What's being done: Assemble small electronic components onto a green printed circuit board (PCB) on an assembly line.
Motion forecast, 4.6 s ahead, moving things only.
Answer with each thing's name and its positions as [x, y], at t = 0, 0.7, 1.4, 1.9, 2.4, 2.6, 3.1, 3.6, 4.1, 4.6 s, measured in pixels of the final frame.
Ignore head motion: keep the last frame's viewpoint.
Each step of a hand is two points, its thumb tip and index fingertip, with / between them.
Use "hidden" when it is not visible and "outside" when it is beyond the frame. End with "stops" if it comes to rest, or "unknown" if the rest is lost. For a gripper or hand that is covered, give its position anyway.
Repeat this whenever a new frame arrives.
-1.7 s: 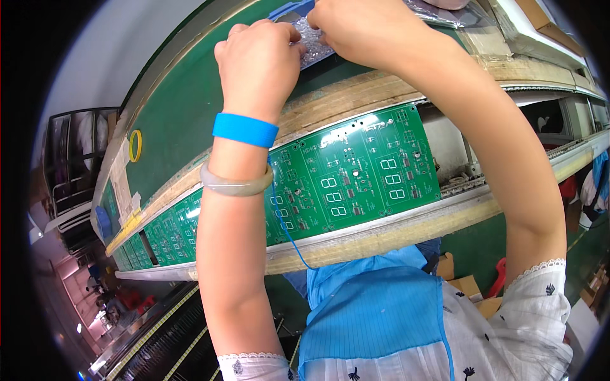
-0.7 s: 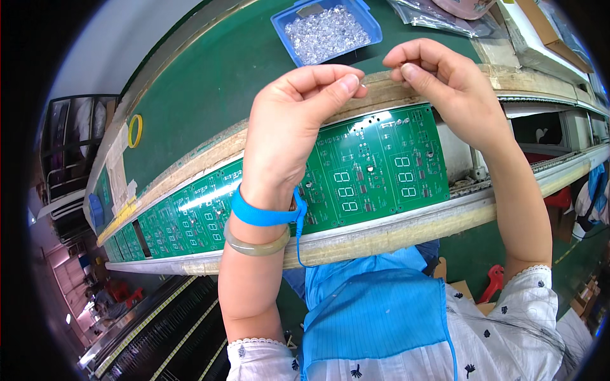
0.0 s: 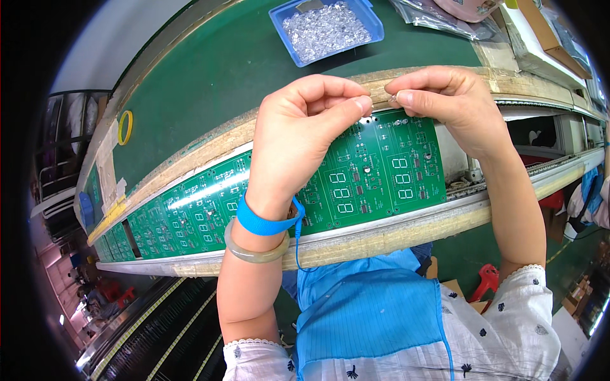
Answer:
small clear LED: [392, 98] [387, 112] [389, 122] [383, 125] hidden hidden hidden hidden hidden hidden
left hand: [364, 102]/[362, 94] [364, 111]/[363, 105] [358, 110]/[355, 107] [367, 119]/[364, 116] [373, 124]/[370, 121] [373, 126]/[372, 122] [370, 128]/[371, 121] [372, 125]/[373, 121] [368, 128]/[370, 120] [365, 125]/[364, 119]
right hand: [399, 98]/[387, 88] [393, 114]/[393, 103] [400, 120]/[405, 114] [395, 123]/[403, 118] [397, 107]/[406, 107] [397, 107]/[403, 109] [398, 108]/[406, 110] [395, 110]/[403, 108] stops

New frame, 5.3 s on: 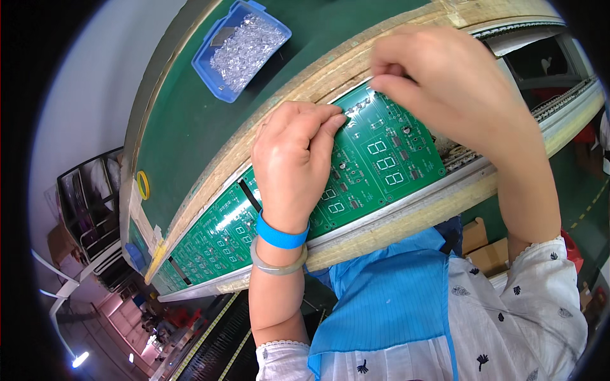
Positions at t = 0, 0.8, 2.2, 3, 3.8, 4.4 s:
small clear LED: hidden hidden [273, 91] [305, 116] [313, 135] [312, 135]
small clear LED: hidden hidden [261, 121] [269, 132] [283, 134] [287, 132]
left hand: [332, 119]/[331, 111] [235, 55]/[230, 47] [252, 128]/[261, 109] [263, 138]/[265, 127] [277, 139]/[274, 136] [278, 137]/[273, 134]
right hand: [380, 77]/[394, 72] [254, 39]/[253, 31] [274, 87]/[262, 80] [307, 115]/[308, 106] [320, 131]/[326, 120] [319, 130]/[325, 123]

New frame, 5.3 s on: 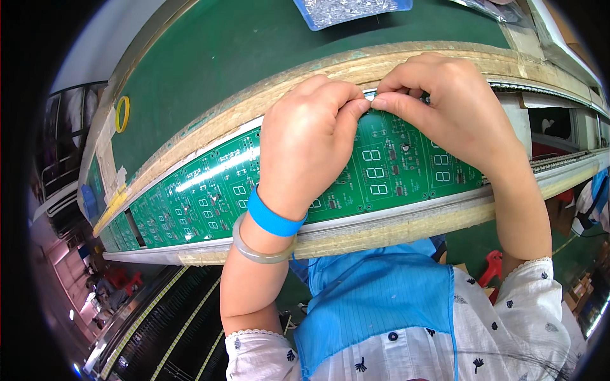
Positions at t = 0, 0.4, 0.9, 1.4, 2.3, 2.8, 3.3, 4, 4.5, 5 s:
small clear LED: hidden hidden hidden hidden [358, 69] [353, 94] [360, 110] [360, 110] hidden hidden
small clear LED: hidden hidden hidden hidden [329, 87] [334, 94] [334, 94] [337, 94] [341, 94] [349, 93]
left hand: [361, 105]/[356, 102] [362, 106]/[355, 104] [364, 93]/[356, 90] outside [318, 93]/[323, 76] [322, 101]/[324, 89] [327, 98]/[320, 96] [327, 98]/[317, 101] [331, 98]/[320, 102] [339, 95]/[329, 94]
right hand: [384, 97]/[393, 91] [388, 99]/[392, 89] [396, 49]/[394, 34] outside [367, 71]/[364, 65] [369, 91]/[361, 80] [377, 110]/[374, 104] [381, 112]/[382, 110] [375, 107]/[363, 93] [359, 97]/[362, 84]

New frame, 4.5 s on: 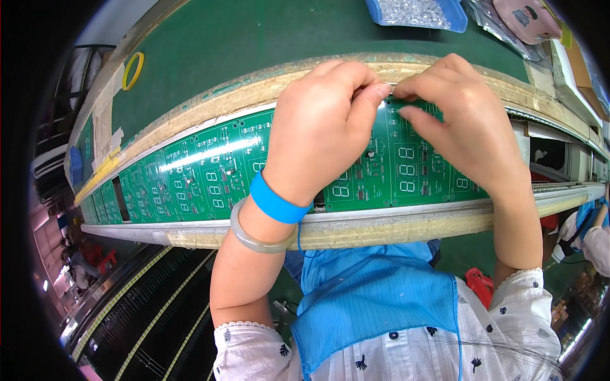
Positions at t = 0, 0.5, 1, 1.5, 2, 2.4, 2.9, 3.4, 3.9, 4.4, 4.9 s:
small clear LED: [391, 90] [400, 91] [399, 101] [387, 108] [387, 110] hidden hidden hidden hidden hidden hidden
small clear LED: hidden hidden hidden hidden hidden hidden hidden hidden outside [329, 84] [329, 85]
left hand: [381, 91]/[369, 93] [392, 90]/[381, 87] [388, 99]/[394, 91] [380, 108]/[380, 104] [377, 108]/[379, 101] [385, 114]/[383, 110] outside outside outside [322, 79]/[331, 58] [317, 91]/[323, 70]
right hand: [415, 110]/[408, 94] [409, 96]/[411, 86] [419, 86]/[416, 88] [439, 62]/[437, 68] [438, 63]/[437, 70] [445, 50]/[444, 61] [439, 4]/[434, 4] outside/[431, 3] outside [374, 73]/[351, 66] [366, 82]/[353, 74]

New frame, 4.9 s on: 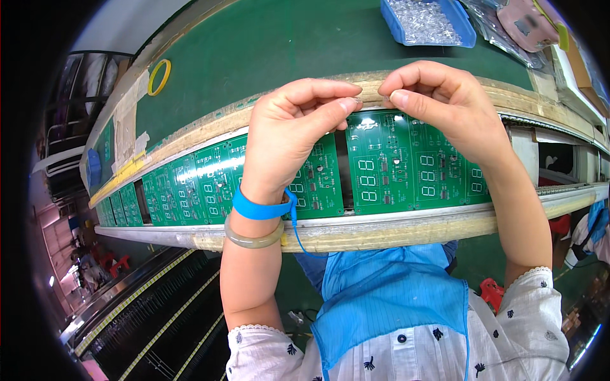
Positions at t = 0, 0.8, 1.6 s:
small clear LED: [387, 97] [380, 122] [375, 128]
small clear LED: [359, 99] [360, 107] [362, 114]
left hand: [349, 104]/[354, 85] [354, 110]/[354, 100] [352, 116]/[356, 100]
right hand: [393, 97]/[380, 90] [393, 118]/[379, 104] [387, 120]/[369, 94]

